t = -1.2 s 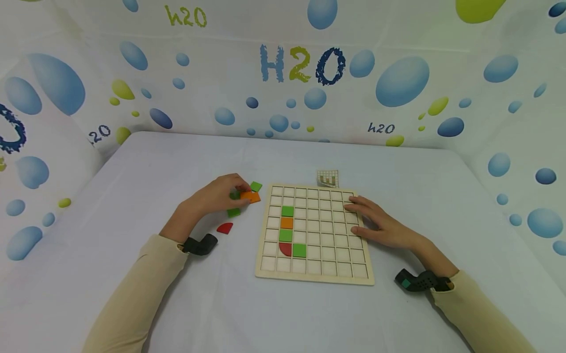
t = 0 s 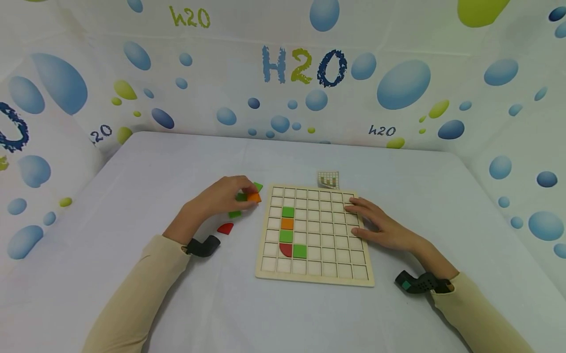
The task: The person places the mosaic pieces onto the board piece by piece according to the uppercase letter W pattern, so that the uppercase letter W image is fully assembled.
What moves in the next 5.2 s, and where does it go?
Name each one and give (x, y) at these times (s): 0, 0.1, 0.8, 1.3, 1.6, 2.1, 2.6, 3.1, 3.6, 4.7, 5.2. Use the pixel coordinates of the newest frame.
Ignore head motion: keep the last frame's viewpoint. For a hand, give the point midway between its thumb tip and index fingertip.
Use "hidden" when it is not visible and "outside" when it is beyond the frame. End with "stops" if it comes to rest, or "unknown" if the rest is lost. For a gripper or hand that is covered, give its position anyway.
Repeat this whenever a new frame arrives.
orange square tile: (253, 197) (254, 198) (264, 202) (273, 207) (278, 210) (284, 214) (293, 221) (301, 229) (307, 237) (312, 250) (313, 253)
left hand: (250, 200) (251, 201) (259, 205) (270, 210) (274, 213) (280, 219) (289, 225) (297, 233) (303, 243) (304, 253) (305, 257)

